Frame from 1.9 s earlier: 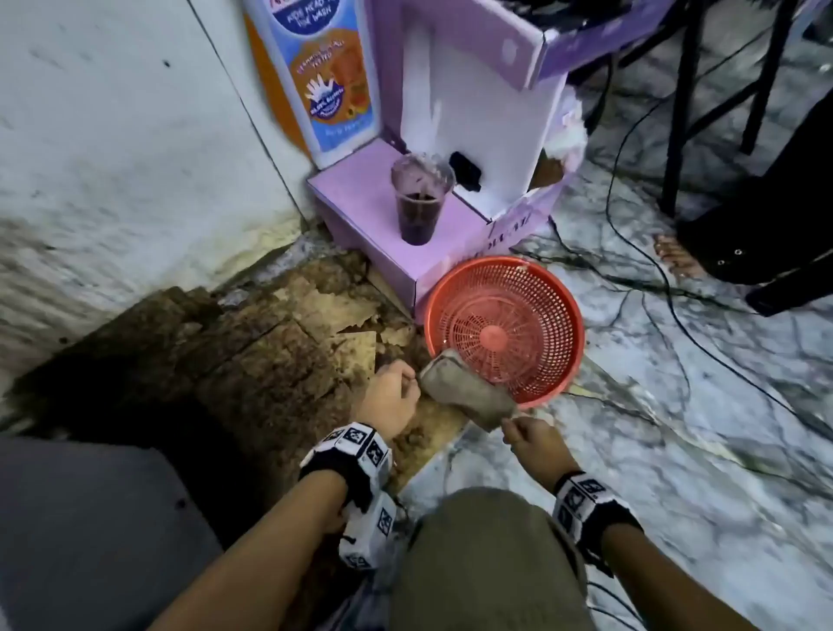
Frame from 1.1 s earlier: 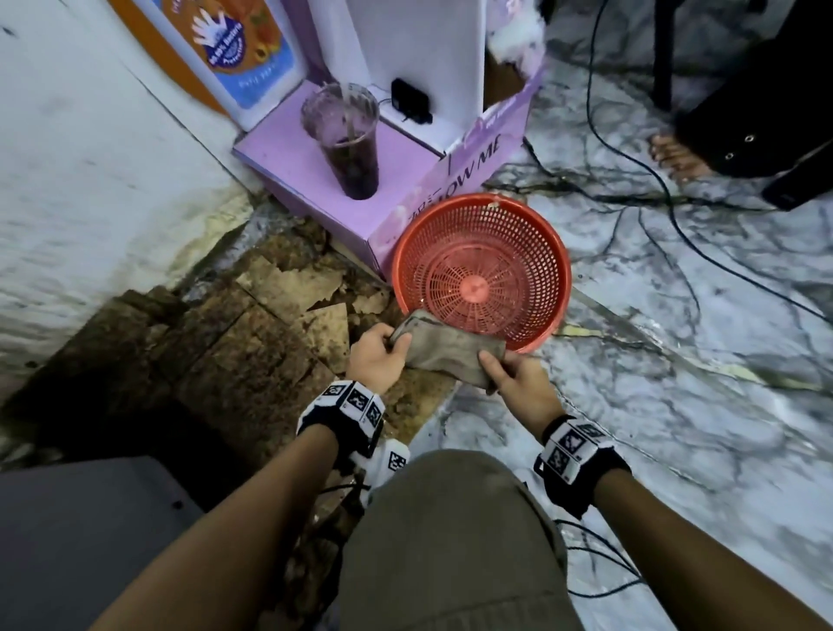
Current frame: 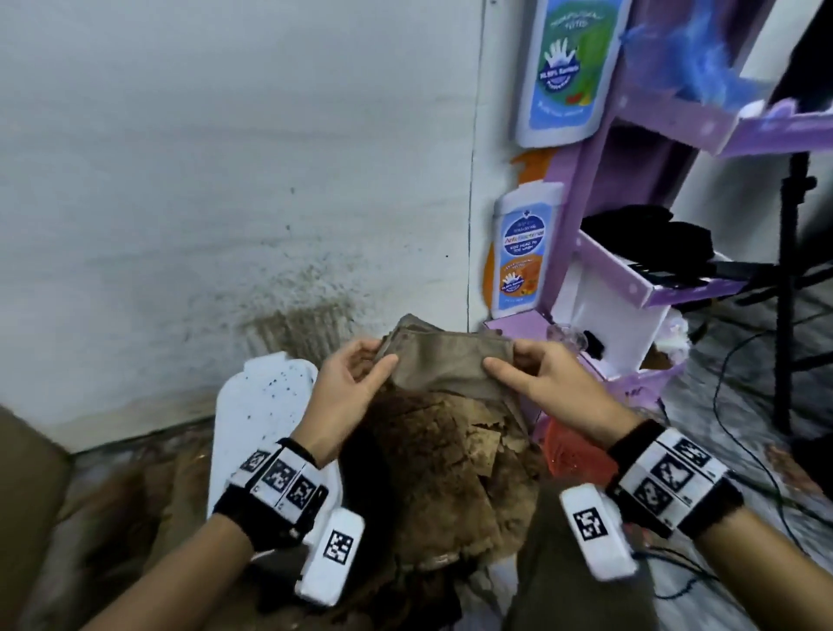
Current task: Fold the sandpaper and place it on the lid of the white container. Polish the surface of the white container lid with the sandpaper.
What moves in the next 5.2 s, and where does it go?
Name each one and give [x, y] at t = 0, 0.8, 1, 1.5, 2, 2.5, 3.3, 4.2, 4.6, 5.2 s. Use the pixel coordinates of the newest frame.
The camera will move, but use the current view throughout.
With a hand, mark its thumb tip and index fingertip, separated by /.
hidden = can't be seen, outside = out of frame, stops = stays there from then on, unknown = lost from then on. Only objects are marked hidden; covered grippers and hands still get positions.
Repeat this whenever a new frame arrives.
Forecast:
grey-brown folded sandpaper: [446, 362] [284, 465] [291, 465] [281, 466] [282, 451] [284, 451] [285, 428] [288, 433] [290, 450] [295, 474]
left hand: [395, 357]/[391, 354] [247, 433]/[246, 423] [267, 424]/[267, 415] [239, 441]/[232, 422] [258, 543]/[209, 448] [262, 536]/[203, 454] stops
right hand: [486, 360]/[478, 360] [316, 484]/[317, 522] [316, 495]/[312, 533] [306, 464]/[324, 479] [270, 467]/[277, 424] [280, 469]/[283, 427] [283, 433]/[287, 397] [289, 439]/[286, 403] [296, 459]/[295, 421] [303, 488]/[308, 445]

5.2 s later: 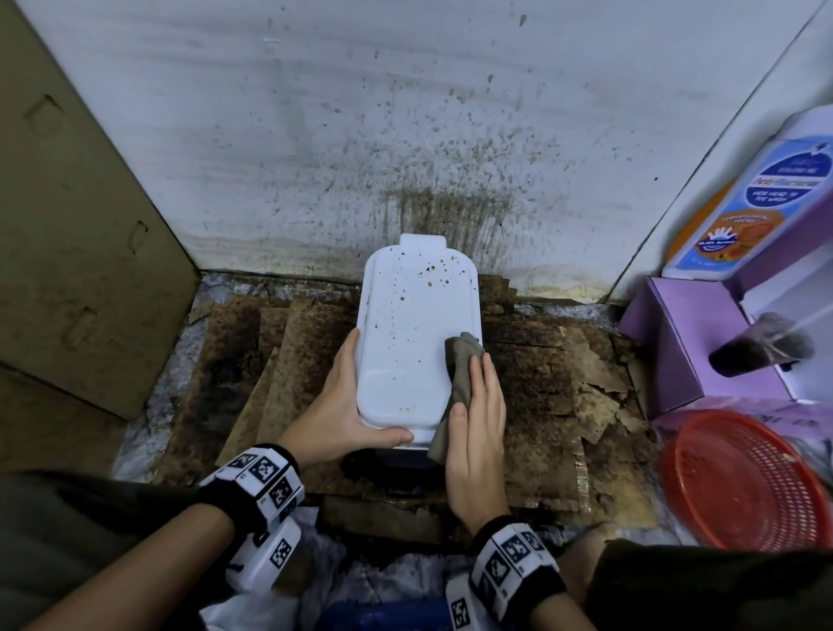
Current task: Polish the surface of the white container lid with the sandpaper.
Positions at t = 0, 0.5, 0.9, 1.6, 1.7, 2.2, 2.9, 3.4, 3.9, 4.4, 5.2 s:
grey-brown folded sandpaper: [458, 388] [466, 387] [462, 381] [455, 328] [456, 346] [456, 349] [451, 280] [458, 355] [451, 279] [451, 286] [450, 317]
right hand: [462, 405]/[475, 360] [467, 400]/[487, 361] [458, 395]/[479, 350] [453, 340]/[467, 300] [456, 358]/[470, 315] [457, 360]/[465, 313] [446, 287]/[456, 251] [457, 369]/[466, 320] [447, 286]/[456, 250] [444, 291]/[450, 252] [441, 327]/[453, 280]

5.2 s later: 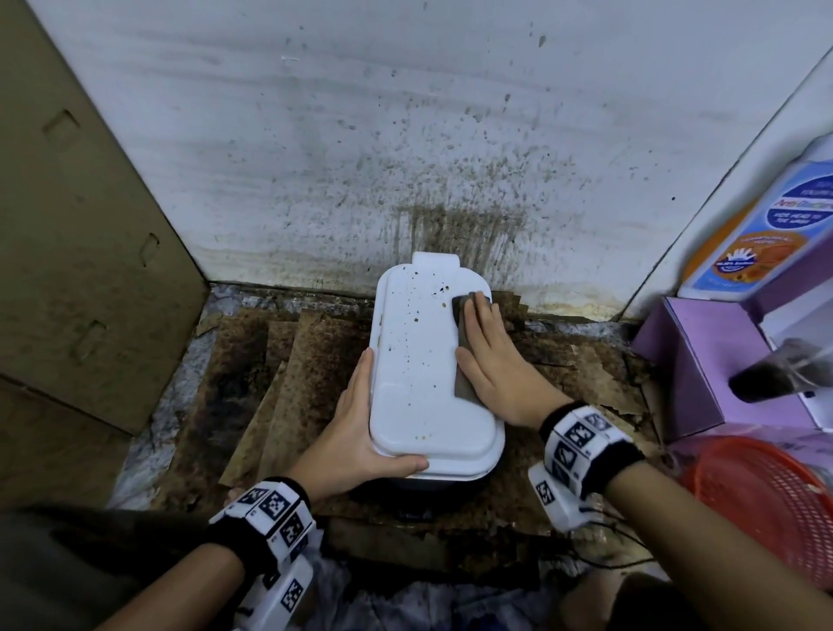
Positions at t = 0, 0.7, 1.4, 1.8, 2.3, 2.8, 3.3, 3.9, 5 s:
grey-brown folded sandpaper: [466, 342] [465, 323] [469, 385] [467, 324] [472, 409] [470, 414] [469, 390] [409, 384] [416, 387]
left hand: [425, 461]/[366, 347] [424, 461]/[367, 347] [427, 462]/[367, 346] [426, 463]/[369, 347] [427, 464]/[369, 349] [419, 478]/[366, 347] [407, 481]/[363, 349] [405, 480]/[358, 350] [428, 405]/[404, 361]
right hand: [457, 351]/[469, 303] [456, 329]/[462, 285] [461, 397]/[471, 340] [456, 332]/[468, 287] [476, 421]/[484, 370] [472, 427]/[478, 379] [448, 403]/[459, 357] [367, 396]/[382, 346] [461, 381]/[478, 338]

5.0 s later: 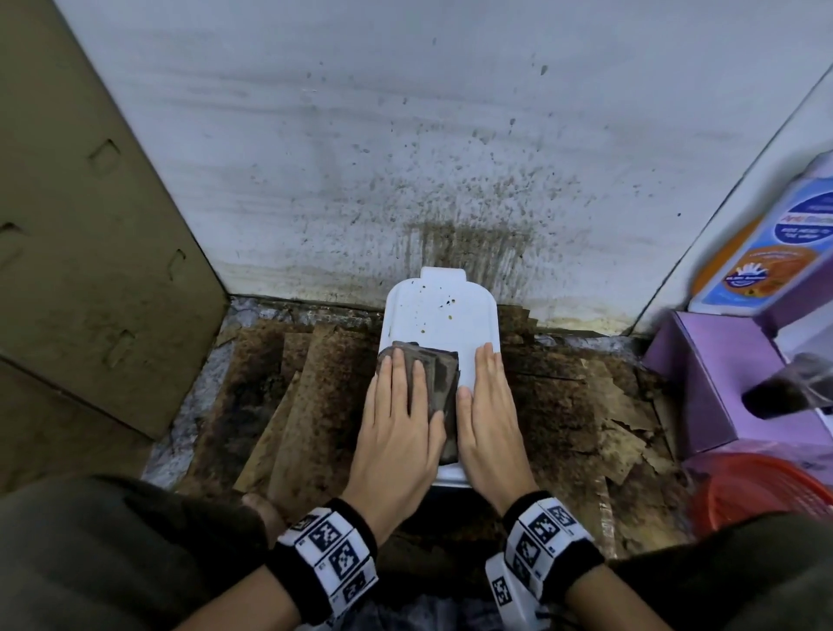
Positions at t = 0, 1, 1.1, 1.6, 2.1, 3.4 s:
grey-brown folded sandpaper: [422, 394] [421, 333] [422, 334] [416, 391] [414, 398] [420, 345]
left hand: [433, 412]/[411, 369] [424, 331]/[407, 296] [424, 332]/[406, 296] [420, 402]/[399, 348] [429, 406]/[400, 359] [440, 351]/[423, 312]

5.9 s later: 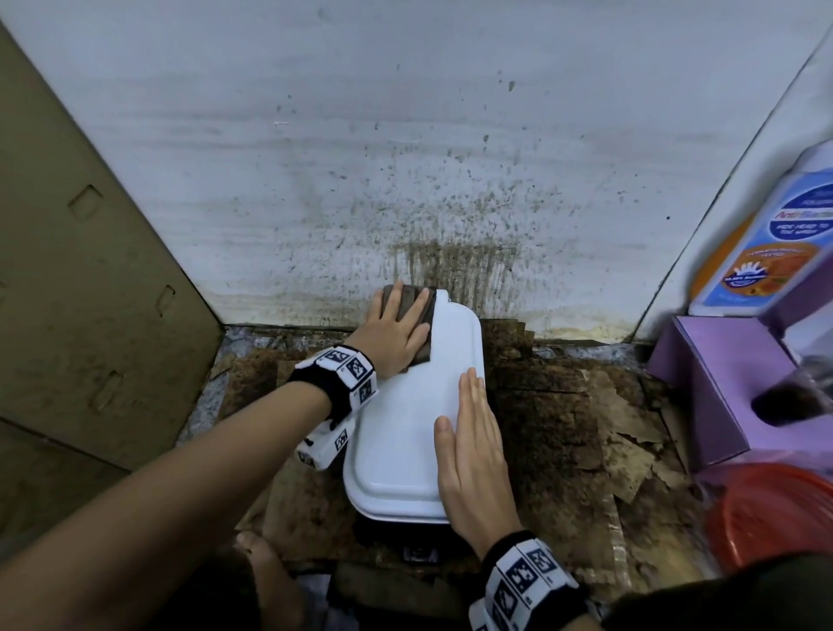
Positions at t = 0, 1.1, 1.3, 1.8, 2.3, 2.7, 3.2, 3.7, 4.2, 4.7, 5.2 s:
grey-brown folded sandpaper: [407, 321] [385, 435] [385, 448] [403, 384] [406, 365] [413, 438] [416, 415] [408, 326] [400, 369] [419, 445] [398, 386]
left hand: [418, 326]/[413, 314] [407, 451]/[396, 398] [409, 469]/[395, 405] [427, 397]/[405, 350] [433, 373]/[411, 334] [431, 467]/[421, 412] [436, 442]/[423, 387] [427, 333]/[414, 294] [426, 379]/[405, 338] [448, 471]/[427, 417] [416, 398]/[397, 351]

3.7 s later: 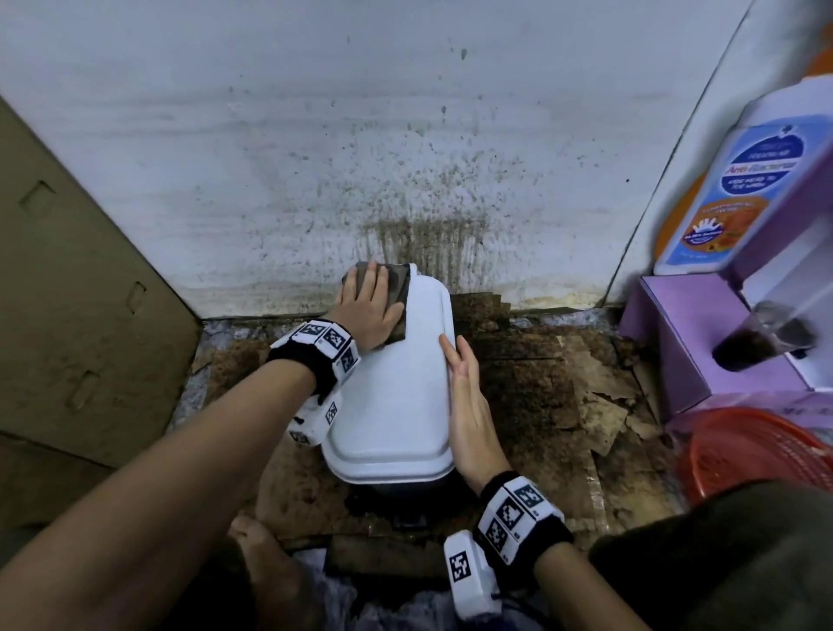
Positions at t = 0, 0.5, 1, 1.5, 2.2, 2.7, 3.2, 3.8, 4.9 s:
grey-brown folded sandpaper: [380, 301] [374, 342] [394, 410] [371, 357] [361, 411] [387, 408] [421, 411] [416, 408] [424, 397]
grey container with white lid: [392, 376] [392, 376] [392, 376] [392, 376] [392, 376] [392, 376] [392, 376] [392, 376] [365, 379]
left hand: [398, 306]/[384, 270] [398, 349]/[376, 312] [422, 432]/[401, 384] [388, 366]/[369, 324] [381, 423]/[357, 380] [413, 429]/[388, 385] [421, 395]/[408, 353] [352, 416]/[343, 368] [353, 384]/[348, 355]
right hand: [459, 360]/[445, 331] [453, 366]/[444, 336] [452, 368]/[444, 339] [447, 367]/[445, 335] [441, 371]/[443, 336] [444, 362]/[441, 332] [454, 358]/[445, 337] [383, 416]/[415, 371] [422, 382]/[419, 362]

